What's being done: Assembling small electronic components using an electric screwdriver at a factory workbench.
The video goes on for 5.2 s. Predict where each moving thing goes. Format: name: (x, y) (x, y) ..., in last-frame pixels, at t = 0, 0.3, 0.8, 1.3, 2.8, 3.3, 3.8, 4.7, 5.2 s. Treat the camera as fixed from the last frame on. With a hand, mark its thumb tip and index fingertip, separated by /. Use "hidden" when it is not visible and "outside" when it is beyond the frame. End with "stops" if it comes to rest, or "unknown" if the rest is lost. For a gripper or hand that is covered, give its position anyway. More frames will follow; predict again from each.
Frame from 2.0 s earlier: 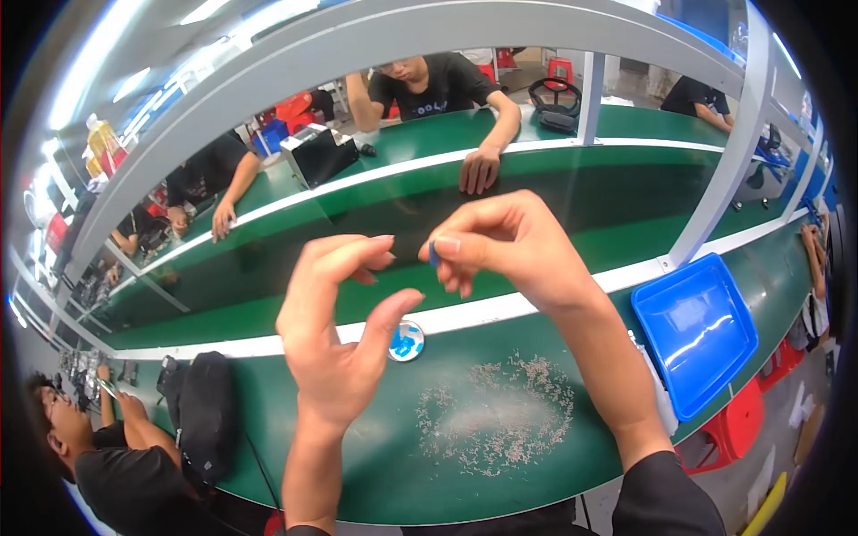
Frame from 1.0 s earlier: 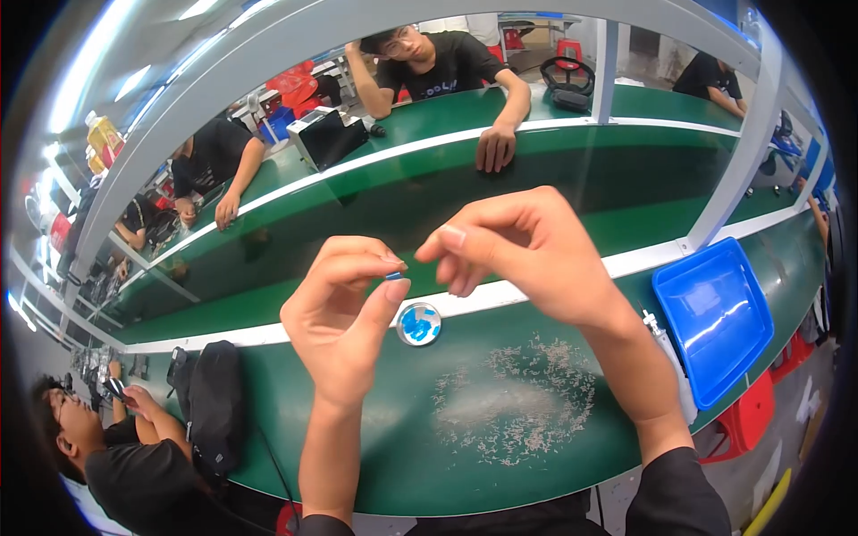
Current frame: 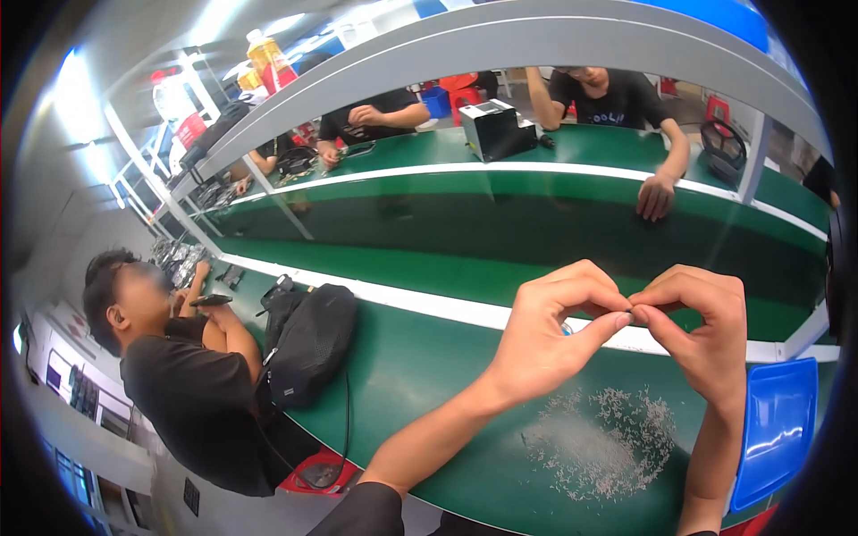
small blue film piece: (630, 312) (583, 277) hidden hidden hidden hidden hidden hidden hidden
left hand: (621, 321)/(628, 310) (570, 289)/(570, 281) (536, 335)/(537, 325) (538, 316)/(536, 307) outside outside outside outside outside
right hand: (640, 310)/(645, 300) (646, 271)/(650, 266) (662, 261)/(663, 258) (696, 238)/(691, 236) (589, 223)/(583, 217) (578, 199)/(572, 201) (575, 198)/(573, 199) (569, 325)/(564, 317) (576, 336)/(565, 330)

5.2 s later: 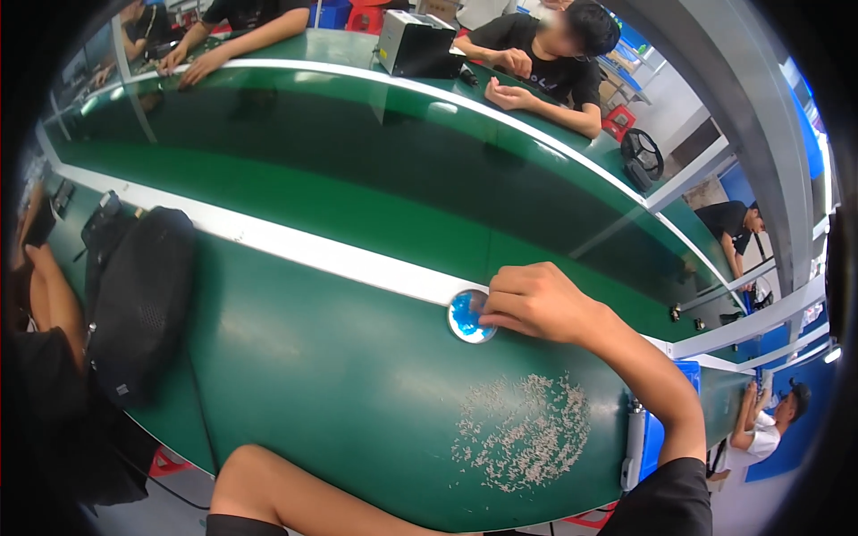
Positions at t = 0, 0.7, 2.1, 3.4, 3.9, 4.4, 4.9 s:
left hand: outside outside (384, 495)/(388, 482) (375, 482)/(379, 473) (351, 463)/(368, 456) (352, 457)/(367, 451) (358, 450)/(363, 446)
right hand: (502, 316)/(491, 307) (425, 134)/(419, 129) (398, 95)/(400, 91) (384, 72)/(379, 76) (501, 209)/(489, 198) (478, 302)/(471, 291) (487, 302)/(491, 292)

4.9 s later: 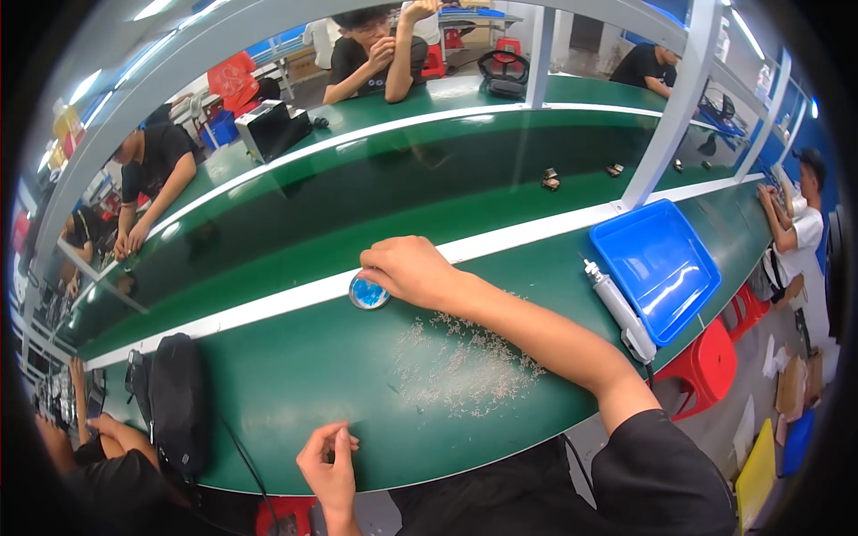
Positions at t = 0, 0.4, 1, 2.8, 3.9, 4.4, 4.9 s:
grey electric screwdriver: (622, 314) (622, 314) (622, 314) (622, 314) (622, 314) (634, 326) (650, 346)
left hand: (342, 430)/(346, 426) (350, 321)/(347, 332) (340, 323)/(344, 334) (343, 312)/(346, 323) (565, 320)/(591, 291) (591, 326)/(613, 300) (475, 301)/(484, 284)
right hand: (372, 277)/(374, 269) (434, 186)/(428, 182) (418, 159)/(416, 163) (372, 187)/(368, 182) (523, 445)/(536, 440) (595, 386)/(599, 359) (666, 325)/(652, 310)

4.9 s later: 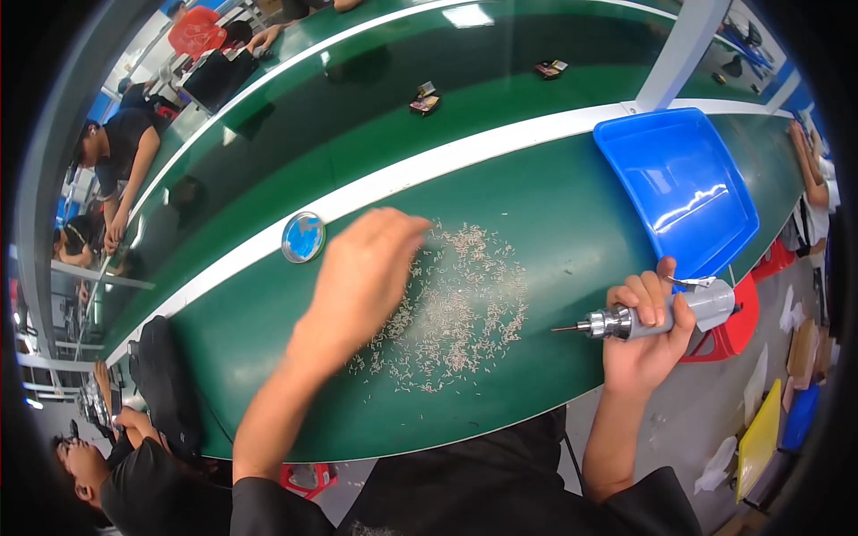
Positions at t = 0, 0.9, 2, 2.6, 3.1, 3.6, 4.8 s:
grey electric screwdriver: (664, 314) (642, 302) (607, 271) (609, 289) (616, 284) (657, 310) (627, 391)
small black electronic module with battery: (425, 99) (425, 99) (425, 99) (425, 99) (425, 99) (346, 136) (608, 333)
left hand: (414, 246)/(423, 223) (406, 234)/(403, 226) (424, 288)/(449, 299) (436, 296)/(448, 310) (450, 293)/(461, 294) (350, 144)/(330, 133) (552, 345)/(579, 323)
right hand: (689, 293)/(671, 264) (664, 277)/(654, 252) (636, 232)/(624, 210) (621, 263)/(608, 227) (633, 258)/(620, 228) (660, 292)/(654, 270) (601, 388)/(599, 367)

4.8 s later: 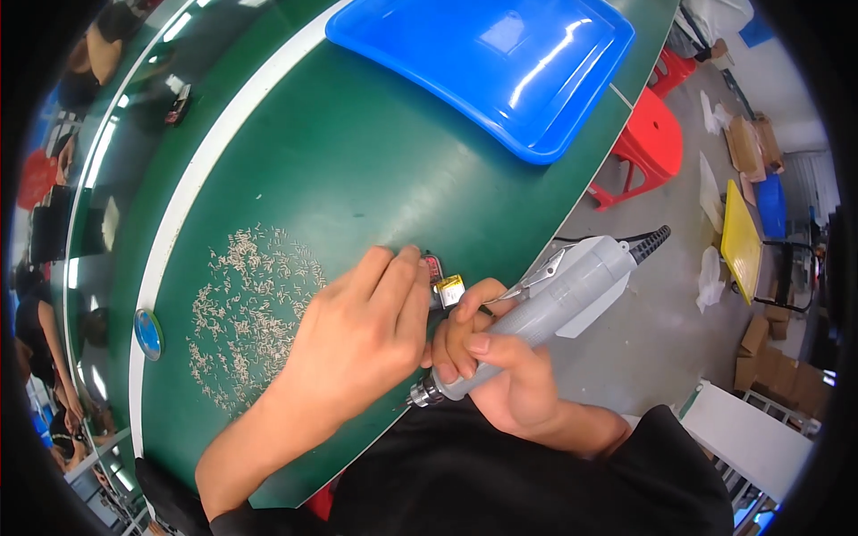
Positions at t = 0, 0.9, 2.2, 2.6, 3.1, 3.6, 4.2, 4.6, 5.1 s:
grey electric screwdriver: (530, 319) (634, 255) (540, 215) (547, 186) (502, 203) (473, 234) (279, 393) (293, 399) (307, 381)
small black electronic module with battery: (437, 277) (444, 282) (435, 279) (218, 378) (151, 465) stops
left hand: (399, 306)/(414, 266) (415, 322)/(416, 277) (428, 328)/(425, 283) (220, 423)/(192, 401) (211, 407)/(195, 395) (217, 413)/(206, 410) (256, 418)/(253, 407) (266, 437)/(277, 432) (269, 438)/(286, 433)
right hand: (480, 340)/(468, 311) (677, 248)/(627, 213) (496, 233)/(459, 204) (590, 113)/(544, 76) (508, 149)/(484, 126) (484, 160)/(453, 141) (258, 379)/(241, 333) (266, 380)/(239, 325) (284, 357)/(253, 294)

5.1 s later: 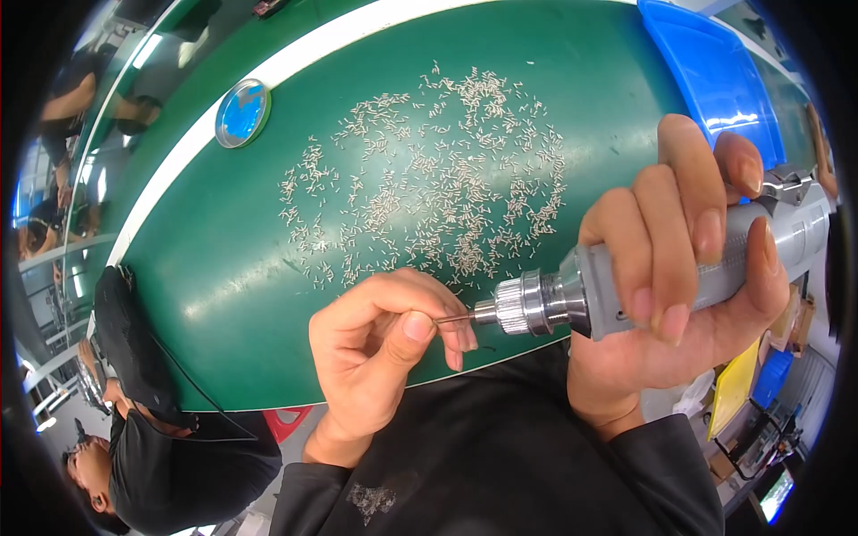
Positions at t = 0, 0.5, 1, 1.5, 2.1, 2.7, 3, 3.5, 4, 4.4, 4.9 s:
grey electric screwdriver: (670, 268) (672, 256) (680, 234) (660, 229) (456, 358) (372, 391) (343, 407) (279, 333) (210, 339) (174, 319) (682, 267)
small black electronic module with battery: (271, 7) (271, 7) (271, 7) (201, 15) (296, 331) (295, 338) (295, 336) (299, 336) (278, 342) (282, 354) (163, 335)
left hand: (423, 319)/(447, 322) (460, 301)/(459, 301) (225, 52)/(213, 45) (235, 36)/(234, 23) (316, 344)/(300, 305) (317, 357)/(295, 324) (316, 353)/(298, 327) (324, 351)/(311, 330) (323, 346)/(309, 328) (327, 357)/(311, 328) (300, 306)/(285, 284)
right hand: (775, 242)/(751, 177) (753, 228)/(727, 168) (709, 206)/(692, 193) (677, 198)/(661, 189) (417, 370)/(414, 348) (334, 405)/(337, 384) (335, 434)/(341, 406) (222, 347)/(259, 296) (178, 337)/(219, 315) (192, 339)/(209, 314) (749, 241)/(717, 219)

